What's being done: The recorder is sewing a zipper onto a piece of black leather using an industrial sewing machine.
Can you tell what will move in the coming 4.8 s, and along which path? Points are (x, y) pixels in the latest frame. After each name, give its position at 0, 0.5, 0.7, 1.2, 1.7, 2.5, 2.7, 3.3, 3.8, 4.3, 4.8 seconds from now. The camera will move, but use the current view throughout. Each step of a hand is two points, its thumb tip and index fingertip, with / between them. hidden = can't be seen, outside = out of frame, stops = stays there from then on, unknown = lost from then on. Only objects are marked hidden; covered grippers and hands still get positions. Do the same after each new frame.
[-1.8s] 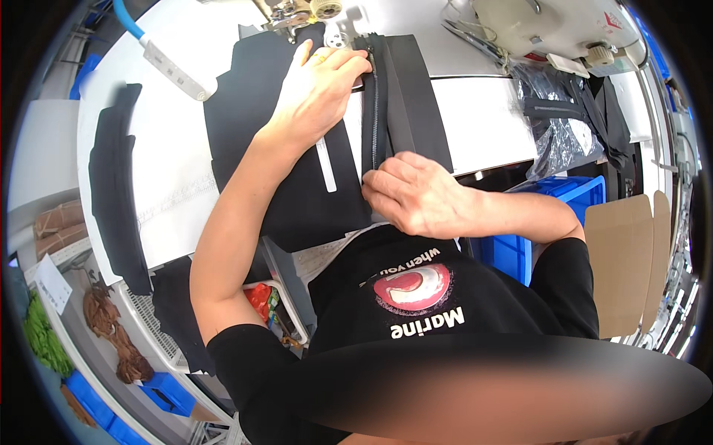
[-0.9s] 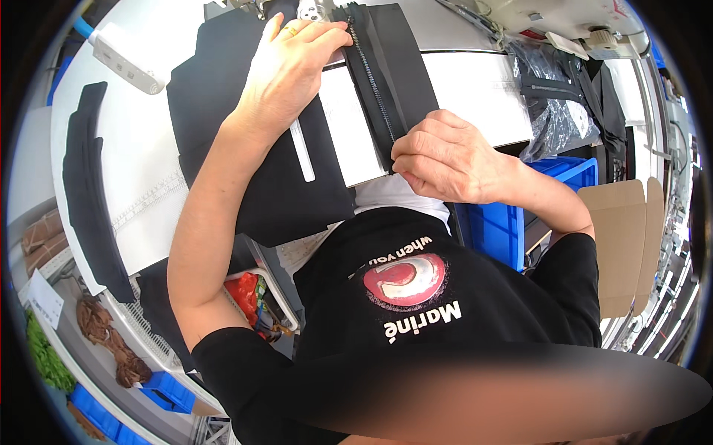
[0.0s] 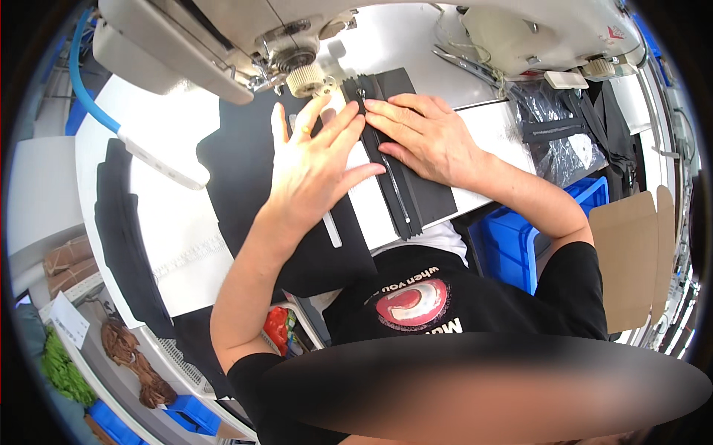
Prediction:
black zipper: (384, 161) (383, 159) (384, 158) (329, 185) stops
black leather panel with slot: (262, 191) (262, 191) (262, 191) (262, 191) (280, 214) (288, 201) (287, 203) (279, 209) stops
black rectangular backing strip: (423, 189) (423, 186) (423, 187) (378, 218) stops
left hand: (375, 169)/(361, 120) (374, 170)/(356, 121) (374, 167)/(356, 121) (371, 229)/(364, 192) (315, 287)/(316, 257) (334, 267)/(342, 254) (336, 269)/(341, 255) (328, 285)/(344, 265) (333, 281)/(347, 260) (341, 282)/(349, 260) (346, 295)/(349, 263)
right hand: (384, 145)/(374, 117) (388, 142)/(371, 106) (390, 142)/(371, 106) (388, 136)/(375, 106) (370, 154)/(360, 123) (383, 159)/(370, 127) (380, 161)/(369, 130) (348, 162)/(329, 137) (345, 159)/(332, 140) unknown

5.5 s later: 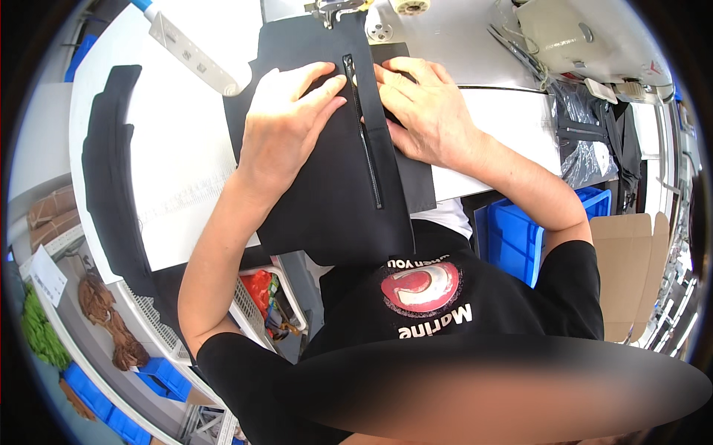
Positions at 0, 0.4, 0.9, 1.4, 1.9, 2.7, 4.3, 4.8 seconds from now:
black zipper: (364, 136) (364, 136) (362, 132) (366, 135) (365, 135) (362, 122) (357, 101) (358, 99)
black leather panel with slot: (329, 156) (332, 154) (330, 151) (335, 153) (333, 153) (331, 141) (327, 130) (328, 129)
black rectangular backing strip: (416, 178) (416, 178) (416, 178) (416, 164) (416, 164) (414, 155) (406, 100) (407, 97)
left hand: (337, 106)/(338, 82) (342, 100)/(344, 78) (346, 104)/(347, 77) (350, 113)/(348, 77) (347, 112)/(349, 77) (344, 96)/(340, 63) (348, 87)/(333, 45) (350, 86)/(333, 45)
right hand: (380, 118)/(372, 90) (381, 120)/(370, 88) (393, 97)/(383, 73) (375, 99)/(365, 67) (363, 92)/(349, 61) (371, 98)/(359, 60) unknown

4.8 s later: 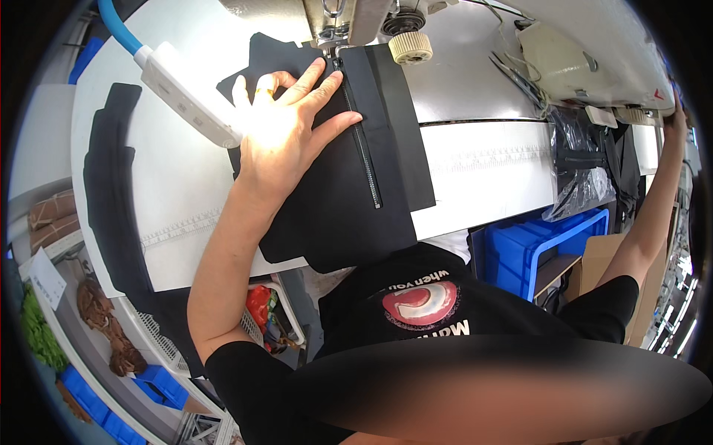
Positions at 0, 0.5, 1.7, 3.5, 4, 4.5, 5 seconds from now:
black zipper: (359, 133) (357, 135) (363, 137) (358, 123) (360, 124) (372, 183) (381, 153)
black leather panel with slot: (329, 164) (326, 163) (329, 167) (327, 156) (317, 139) (337, 142) (342, 143)
black rectangular backing strip: (408, 133) (408, 136) (414, 155) (412, 147) (413, 130) stops
left hand: (350, 119)/(334, 76) (353, 122)/(334, 82) (352, 123)/(340, 81) (340, 110)/(337, 74) (380, 249)/(365, 175) (305, 155)/(321, 121) (312, 144)/(336, 110)

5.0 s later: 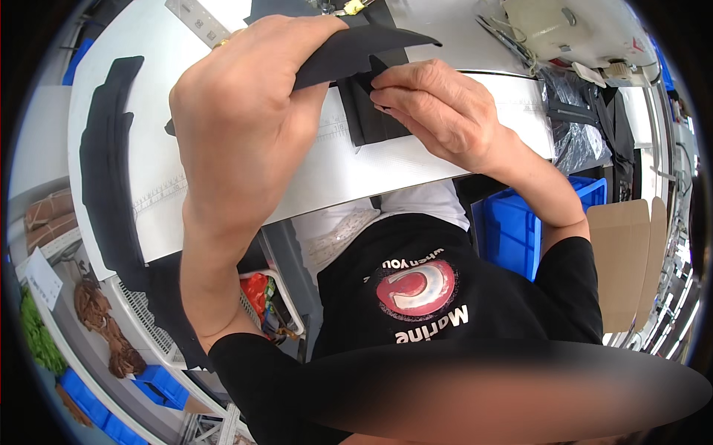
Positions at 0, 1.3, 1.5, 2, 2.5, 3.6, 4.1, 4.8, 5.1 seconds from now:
black zipper: (375, 69) (350, 67) (353, 73) (354, 73) (354, 71) (350, 64) (352, 61) (346, 48) (341, 34)
black leather panel with slot: (340, 53) (315, 87) (314, 95) (317, 95) (316, 94) (310, 78) (328, 117) (331, 105) (331, 105)
black rectangular backing strip: (377, 120) (377, 120) (377, 120) (377, 120) (377, 120) (399, 53) (398, 49) (389, 39) (387, 30)
left hand: (311, 55)/(334, 23) (332, 169)/(355, 124) (339, 176)/(360, 137) (352, 180)/(363, 139) (352, 179)/(365, 140) (355, 140)/(345, 107) (337, 91)/(341, 67) (335, 77)/(333, 51) (333, 72)/(332, 44)
right hand: (394, 110)/(387, 99) (373, 194)/(373, 163) (376, 203)/(382, 178) (377, 205)/(377, 176) (379, 202)/(378, 174) (403, 152)/(370, 129) (400, 151)/(371, 130) (386, 136)/(363, 111) (379, 117)/(356, 93)

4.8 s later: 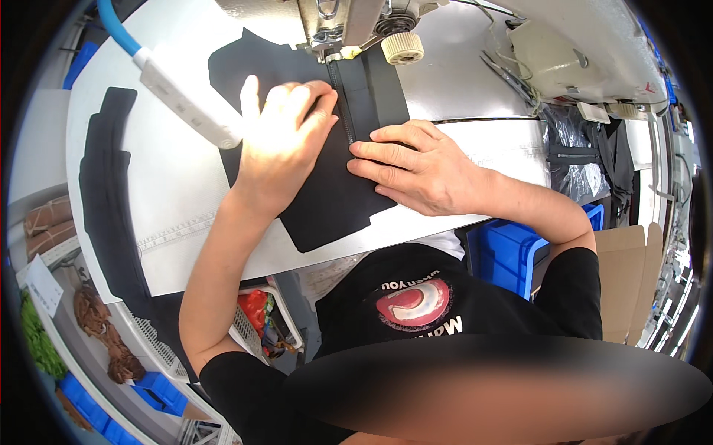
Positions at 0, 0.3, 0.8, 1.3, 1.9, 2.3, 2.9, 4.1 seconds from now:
black zipper: (343, 100) (338, 83) (335, 76) (330, 72) hidden hidden hidden (405, 72)
black leather panel with slot: (329, 156) (328, 155) (337, 134) (279, 74) (275, 68) (275, 65) (278, 60) (436, 55)
black rectangular backing strip: (388, 95) (386, 83) (377, 66) hidden hidden hidden hidden (402, 112)
left hand: (333, 123)/(330, 97) (331, 117)/(329, 88) (323, 106)/(327, 80) (338, 120)/(327, 88) (337, 117)/(331, 84) (333, 111)/(327, 78) (327, 100)/(321, 71) (296, 90)/(317, 68)
right hand: (382, 186)/(360, 165) (377, 167)/(353, 146) (367, 141)/(345, 115) (360, 117)/(341, 86) (358, 105)/(349, 87) (374, 52)/(368, 69) (354, 98)/(344, 70) unknown

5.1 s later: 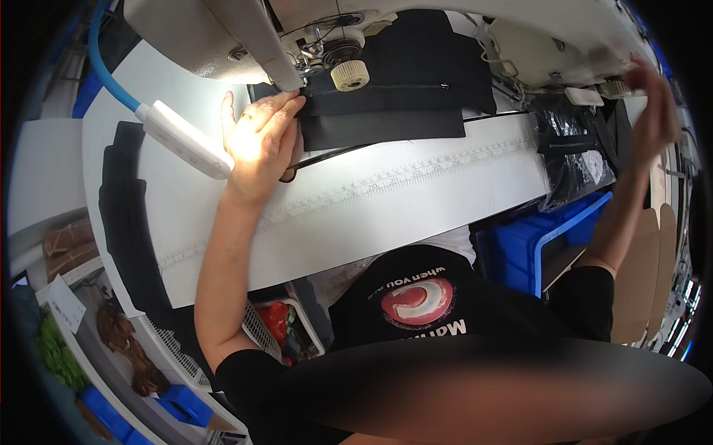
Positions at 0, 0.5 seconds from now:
black zipper: (379, 87) (401, 135)
black leather panel with slot: (401, 65) (381, 105)
black rectangular backing strip: (384, 126) (419, 174)
left hand: (288, 113)/(302, 96) (334, 175)/(329, 156)
right hand: (586, 91)/(581, 68) (416, 242)/(413, 221)

